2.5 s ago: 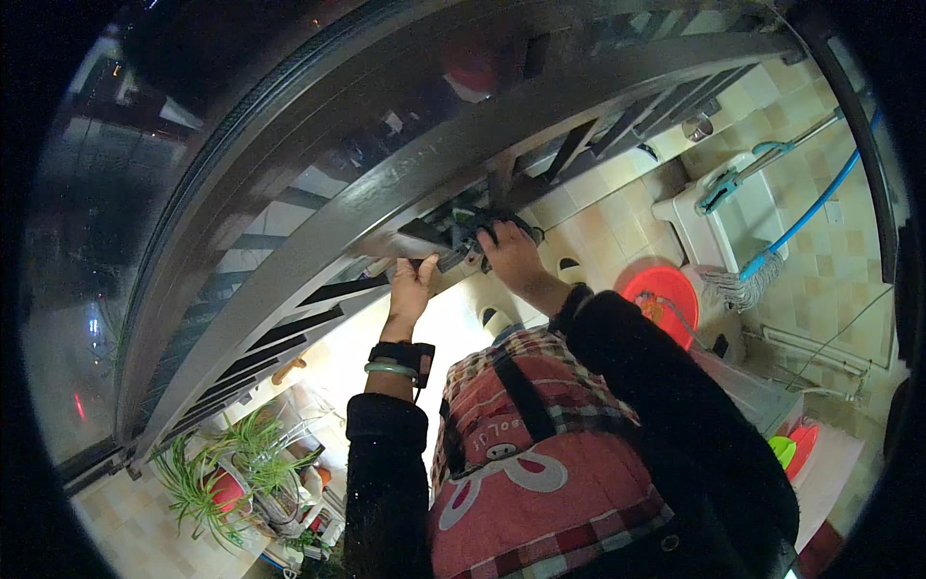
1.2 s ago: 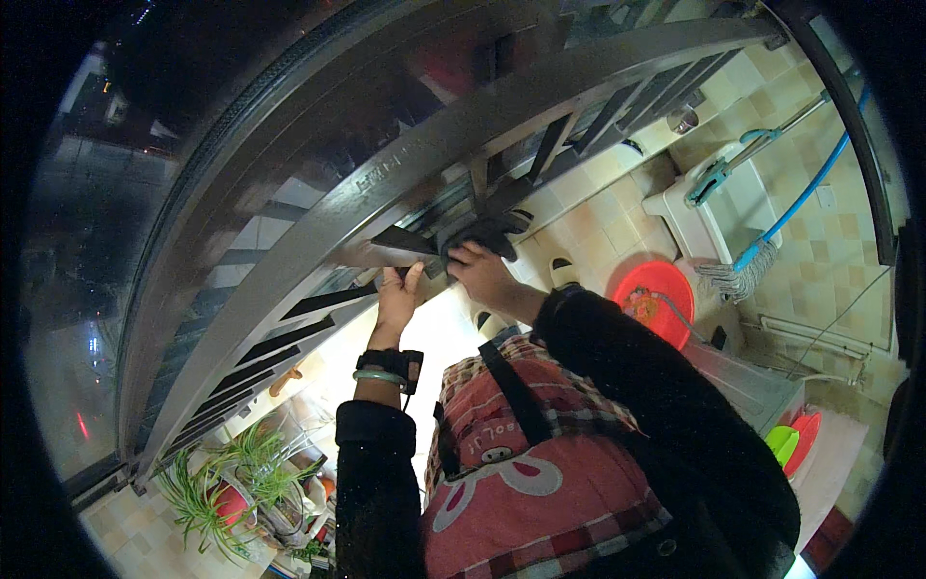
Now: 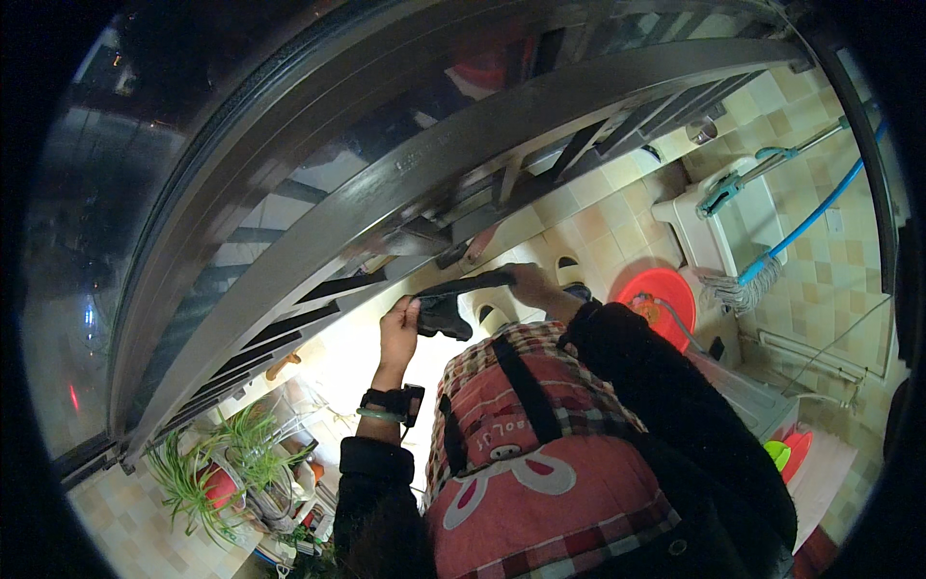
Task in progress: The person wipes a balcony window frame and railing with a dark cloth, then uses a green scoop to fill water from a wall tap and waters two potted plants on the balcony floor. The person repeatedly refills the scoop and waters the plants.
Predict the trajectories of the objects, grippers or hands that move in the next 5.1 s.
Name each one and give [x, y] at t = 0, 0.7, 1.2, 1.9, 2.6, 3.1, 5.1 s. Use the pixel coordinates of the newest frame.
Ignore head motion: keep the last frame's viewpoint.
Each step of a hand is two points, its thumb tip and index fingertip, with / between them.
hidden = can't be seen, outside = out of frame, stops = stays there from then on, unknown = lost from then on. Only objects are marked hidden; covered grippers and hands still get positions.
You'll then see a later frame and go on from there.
dark gray cloth: [446, 307] [467, 269] [436, 274] [478, 246] [505, 252] [506, 266] [560, 217]
left hand: [416, 301]/[418, 305] [422, 276]/[434, 270] [401, 292]/[406, 288] [466, 253]/[473, 247] [484, 236]/[479, 228] [475, 269]/[476, 268] [532, 210]/[525, 194]
right hand: [506, 284]/[497, 269] [509, 253]/[506, 251] [465, 257]/[463, 252] [496, 242]/[492, 213] [506, 221]/[496, 205] [527, 261]/[527, 255] [571, 187]/[569, 172]

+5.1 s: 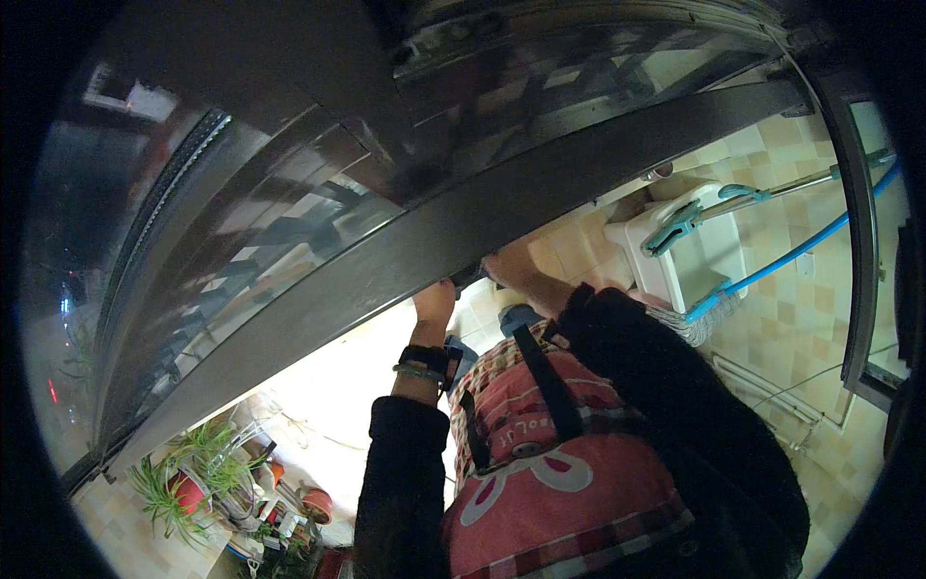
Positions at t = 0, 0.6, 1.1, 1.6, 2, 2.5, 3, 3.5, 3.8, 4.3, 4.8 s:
dark gray cloth: [467, 274] [496, 261] [519, 252] [521, 260] [529, 245] [572, 220] [576, 207] [580, 212] [582, 214] [569, 208] [432, 280]
left hand: [439, 265]/[433, 247] [447, 280]/[441, 260] [496, 246]/[493, 224] [508, 283]/[500, 252] [501, 268]/[502, 251] [542, 240]/[535, 203] [559, 221]/[544, 190] [541, 249]/[537, 212] [554, 241]/[546, 212] [540, 245]/[543, 206] [432, 333]/[405, 301]
right hand: [482, 241]/[482, 223] [470, 265]/[470, 243] [530, 222]/[535, 196] [533, 254]/[539, 230] [506, 257]/[514, 228] [584, 215]/[594, 194] [560, 210]/[572, 190] [558, 228]/[577, 202] [557, 221]/[571, 198] [553, 231]/[566, 203] [459, 297]/[439, 266]

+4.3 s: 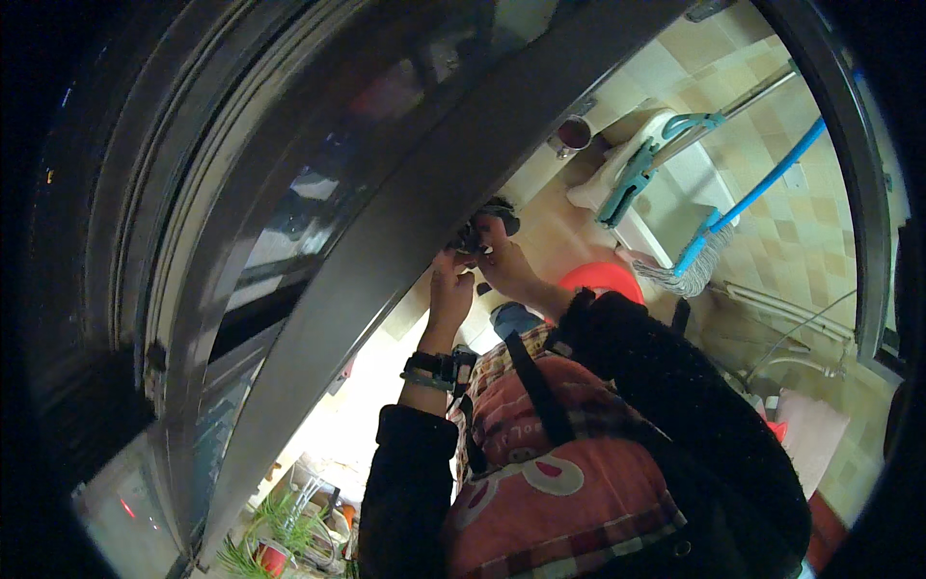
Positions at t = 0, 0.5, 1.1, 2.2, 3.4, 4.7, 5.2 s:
dark gray cloth: [485, 226] [375, 349] [348, 371] [321, 417] [289, 454] [220, 527] [212, 520]
left hand: [468, 275]/[454, 237] [396, 391]/[360, 373] [357, 393]/[329, 377] [344, 436]/[316, 427] [285, 462]/[279, 464] [267, 554]/[256, 554] [310, 554]/[306, 552]
right hand: [477, 255]/[479, 222] [404, 357]/[373, 338] [367, 363]/[338, 338] [348, 420]/[314, 408] [313, 458]/[296, 459] [209, 529]/[197, 532] [203, 528]/[191, 529]

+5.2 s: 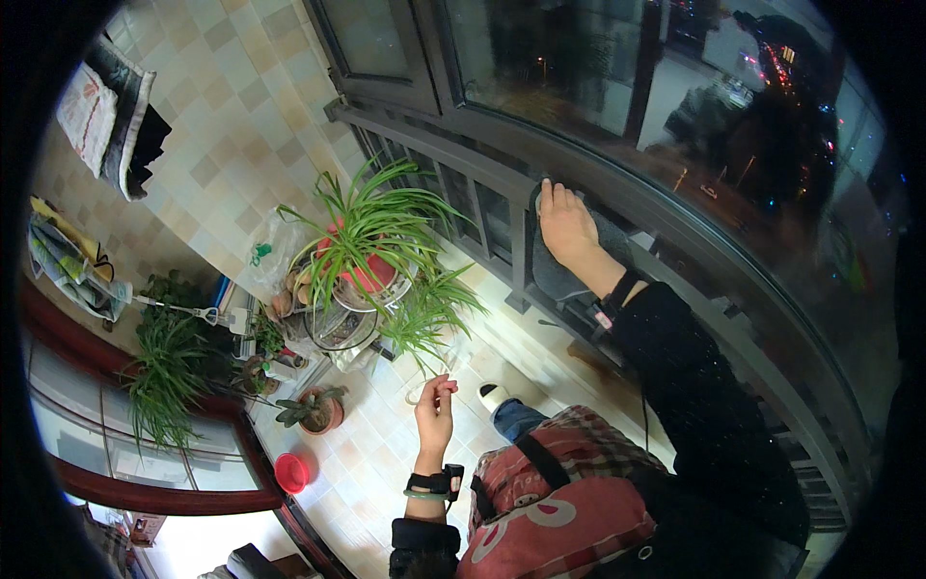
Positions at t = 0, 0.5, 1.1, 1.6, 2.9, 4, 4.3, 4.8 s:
dark gray cloth: [576, 249] [490, 205] [438, 181] [454, 176] [514, 269] [488, 254] [493, 259] [490, 312]
left hand: [446, 387]/[445, 377] [405, 357]/[406, 350] [376, 340]/[376, 333] [397, 374]/[399, 366] [392, 402]/[393, 398] [372, 415]/[373, 411] [376, 404]/[377, 399] [383, 402]/[385, 396]
right hand: [549, 211]/[549, 181] [466, 169]/[467, 145] [417, 150]/[416, 129] [448, 165]/[437, 152] [505, 280]/[512, 260] [484, 257]/[486, 240] [495, 270]/[488, 254] [499, 314]/[489, 297]

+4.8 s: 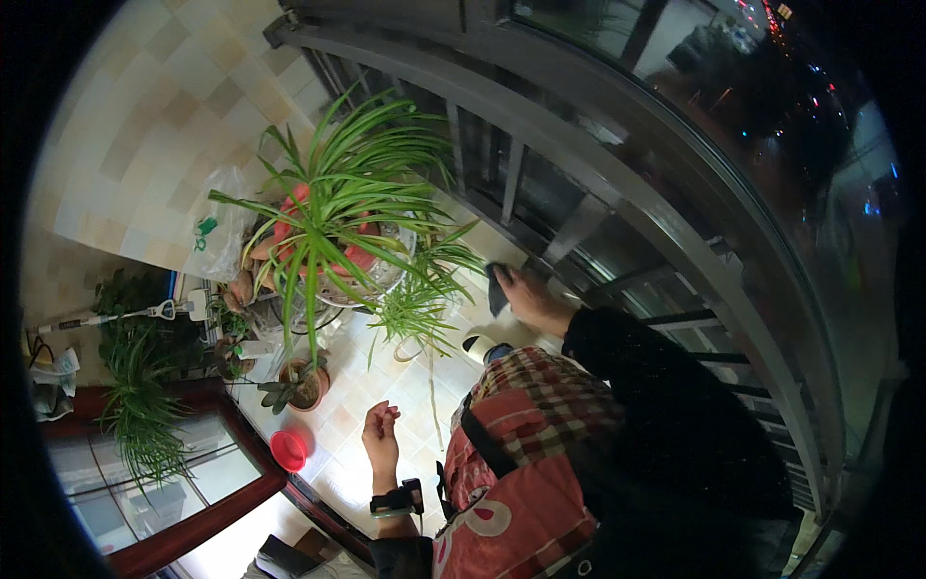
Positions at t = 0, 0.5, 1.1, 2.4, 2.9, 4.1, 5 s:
dark gray cloth: [499, 287] [550, 283] [547, 285] [532, 328] [569, 291] [465, 296] [458, 225]
left hand: [387, 413]/[387, 404] [394, 416]/[394, 408] [404, 434]/[404, 425] [416, 425]/[416, 417] [422, 429]/[422, 421] [462, 302]/[453, 285] [460, 230]/[438, 221]
right hand: [511, 289]/[498, 267] [560, 288]/[555, 270] [554, 280]/[560, 263] [540, 326]/[539, 307] [578, 298]/[584, 276] [588, 285]/[580, 258] [618, 247]/[634, 211]

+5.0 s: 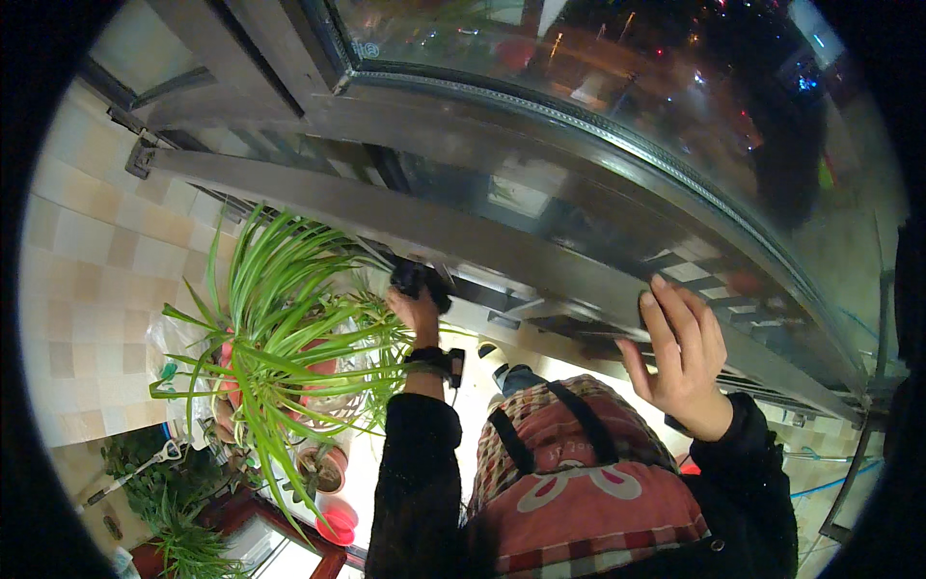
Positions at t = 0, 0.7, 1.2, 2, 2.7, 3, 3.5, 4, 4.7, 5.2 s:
dark gray cloth: [420, 282] [571, 334] [548, 330] [615, 353] [628, 385] [617, 414] [710, 323] [465, 210] [383, 182] [366, 315]
left hand: [424, 287]/[397, 284] [567, 328]/[542, 319] [568, 329]/[539, 321] [623, 361]/[620, 343] [624, 387]/[622, 377] [608, 422]/[608, 407] [502, 486]/[499, 463] [415, 521]/[413, 506] [397, 521]/[396, 511] [391, 513]/[390, 502]
right hand: [632, 338]/[652, 297] [695, 377]/[704, 360] [636, 399]/[633, 387] [670, 412]/[666, 406] [657, 413]/[652, 380] [632, 431]/[627, 399] [694, 361]/[699, 350] [517, 254]/[472, 226] [428, 233]/[379, 205] [408, 300]/[374, 252]

